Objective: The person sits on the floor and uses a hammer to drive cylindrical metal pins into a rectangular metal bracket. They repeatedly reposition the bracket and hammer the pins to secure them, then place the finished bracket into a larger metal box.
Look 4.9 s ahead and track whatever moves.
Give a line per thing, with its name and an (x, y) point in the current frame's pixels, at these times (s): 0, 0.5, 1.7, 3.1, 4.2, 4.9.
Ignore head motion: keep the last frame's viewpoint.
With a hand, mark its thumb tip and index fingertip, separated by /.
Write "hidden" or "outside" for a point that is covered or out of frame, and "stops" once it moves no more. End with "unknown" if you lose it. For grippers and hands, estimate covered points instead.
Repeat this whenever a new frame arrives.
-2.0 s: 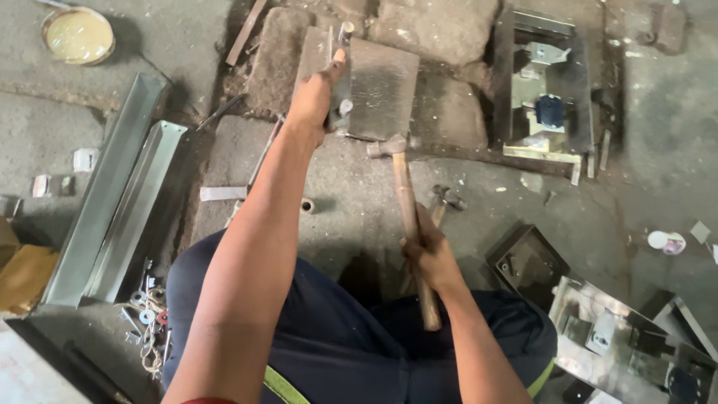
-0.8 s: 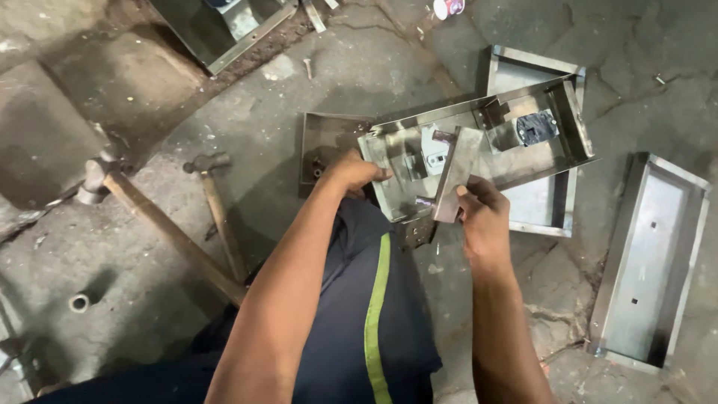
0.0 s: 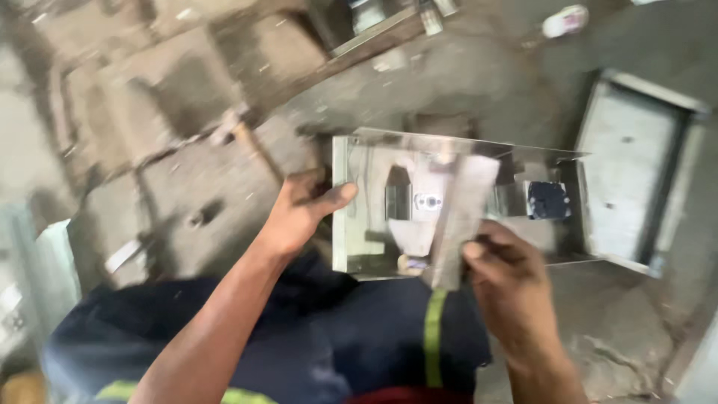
metal bracket with two pins: (461, 222) (364, 232) (421, 268) (460, 239) (452, 247) (459, 233)
long open metal lock box: (471, 205) (475, 214) (481, 272) (484, 229) (460, 247) (457, 240)
left hand: (357, 189)/(355, 183) (328, 221)/(342, 211) (388, 305)/(379, 237) (387, 296)/(376, 211) (384, 276)/(378, 232) (383, 285)/(390, 240)
right hand: (475, 245)/(463, 227) (382, 252)/(376, 239) (407, 303)/(423, 248) (454, 263)/(453, 230) (451, 272)/(460, 250) (458, 273)/(460, 247)

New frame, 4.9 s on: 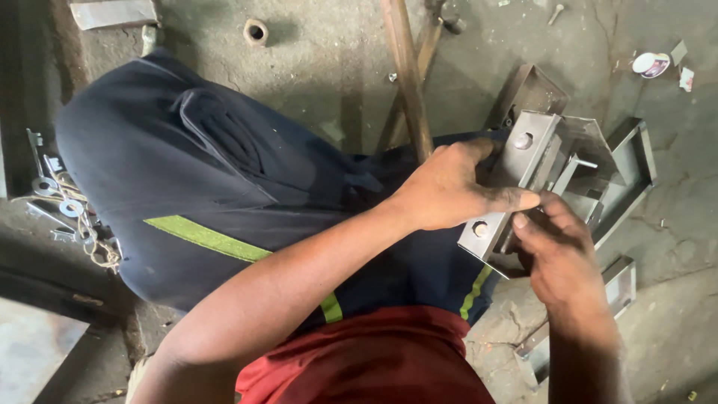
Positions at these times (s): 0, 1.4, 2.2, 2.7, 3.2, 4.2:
metal bracket with two pins: (538, 183) (545, 175) (545, 175) (544, 173) (544, 171) (539, 199)
long open metal lock box: (555, 189) (543, 179) (540, 176) (538, 176) (534, 172) (568, 239)
left hand: (533, 203)/(500, 162) (534, 200)/(497, 161) (529, 198)/(494, 160) (530, 199)/(493, 151) (531, 197)/(493, 153) (515, 186)/(527, 143)
right hand: (518, 218)/(522, 195) (525, 217)/(526, 195) (523, 211)/(526, 191) (522, 211)/(523, 190) (521, 214)/(523, 191) (545, 231)/(515, 182)

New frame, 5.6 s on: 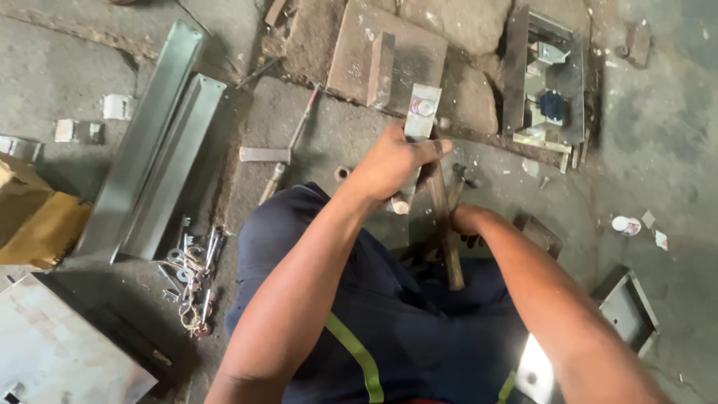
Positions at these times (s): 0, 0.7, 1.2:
large wooden-handled hammer: (440, 204) (610, 118) (548, 191)
metal bracket with two pins: (414, 146) (416, 143) (408, 161)
left hand: (450, 143)/(441, 150) (445, 152)/(434, 139) (441, 161)/(428, 140)
right hand: (436, 223)/(442, 227) (600, 148)/(606, 116) (604, 178)/(623, 146)

